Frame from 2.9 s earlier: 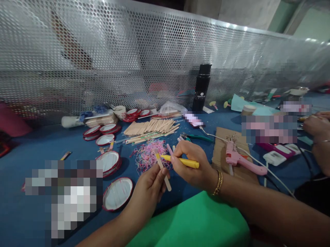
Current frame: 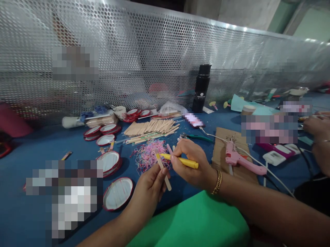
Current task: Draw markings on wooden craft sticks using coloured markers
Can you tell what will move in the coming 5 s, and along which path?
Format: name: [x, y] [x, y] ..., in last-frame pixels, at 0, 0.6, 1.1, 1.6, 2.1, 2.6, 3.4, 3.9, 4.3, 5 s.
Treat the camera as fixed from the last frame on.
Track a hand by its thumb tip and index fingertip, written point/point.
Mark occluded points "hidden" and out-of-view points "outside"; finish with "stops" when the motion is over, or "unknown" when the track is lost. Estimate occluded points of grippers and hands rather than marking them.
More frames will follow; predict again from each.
right hand: [173, 158]/[177, 164] [172, 158]/[175, 163] [171, 161]/[169, 158] [173, 155]/[175, 163] [175, 150]/[178, 159] [171, 159]/[168, 157] [173, 160]/[173, 160] [172, 157]/[174, 162] stops

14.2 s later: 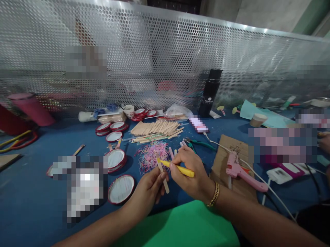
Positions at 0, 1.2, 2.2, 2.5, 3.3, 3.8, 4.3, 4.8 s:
yellow marker: [177, 168] [188, 154] [186, 167] [185, 166] [177, 165] [180, 169] [181, 164] [182, 166]
right hand: [172, 165]/[175, 170] [182, 151]/[183, 153] [186, 168]/[182, 164] [184, 165]/[181, 163] [182, 148]/[170, 145] [179, 173]/[175, 149] [181, 170]/[188, 172] [186, 176]/[191, 174]

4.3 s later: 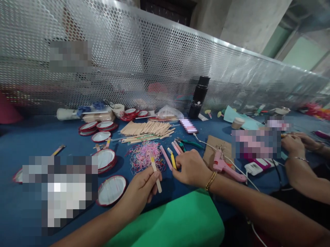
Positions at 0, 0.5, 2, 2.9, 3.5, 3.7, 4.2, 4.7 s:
wooden craft stick: [156, 174] [156, 175] [156, 174] [149, 173] [146, 170] [150, 173] [154, 172] [148, 170]
yellow marker: [174, 162] [175, 164] [167, 151] stops
light pink marker: [176, 149] [176, 149] hidden [172, 145] [169, 166] [172, 167] [183, 164] [180, 142]
pale pink marker cap: hidden hidden hidden hidden [154, 168] [156, 173] [161, 176] [173, 150]
left hand: [161, 171]/[162, 182] [161, 173]/[161, 183] [162, 172]/[161, 183] [154, 168]/[157, 179] [157, 171]/[152, 181] [157, 174]/[150, 188] [161, 175]/[160, 193] [153, 167]/[159, 178]
right hand: [173, 168]/[180, 170] [178, 174]/[182, 172] [178, 177]/[164, 147] [178, 146]/[179, 147] [168, 160]/[171, 162] [171, 147]/[168, 163] [162, 185]/[161, 172] [177, 150]/[174, 147]

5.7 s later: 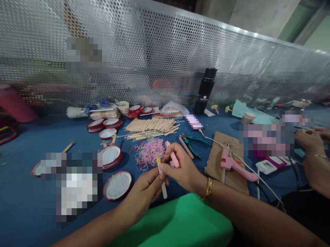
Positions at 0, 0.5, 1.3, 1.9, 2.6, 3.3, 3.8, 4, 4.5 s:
wooden craft stick: [161, 176] [158, 170] [159, 172] [159, 170] stops
light pink marker: [173, 156] [180, 164] [174, 165] stops
left hand: [168, 173]/[168, 185] [164, 166]/[163, 180] [164, 168]/[164, 179] [164, 168]/[164, 178] stops
right hand: [161, 165]/[168, 156] [171, 162]/[166, 160] [165, 162]/[168, 166] stops

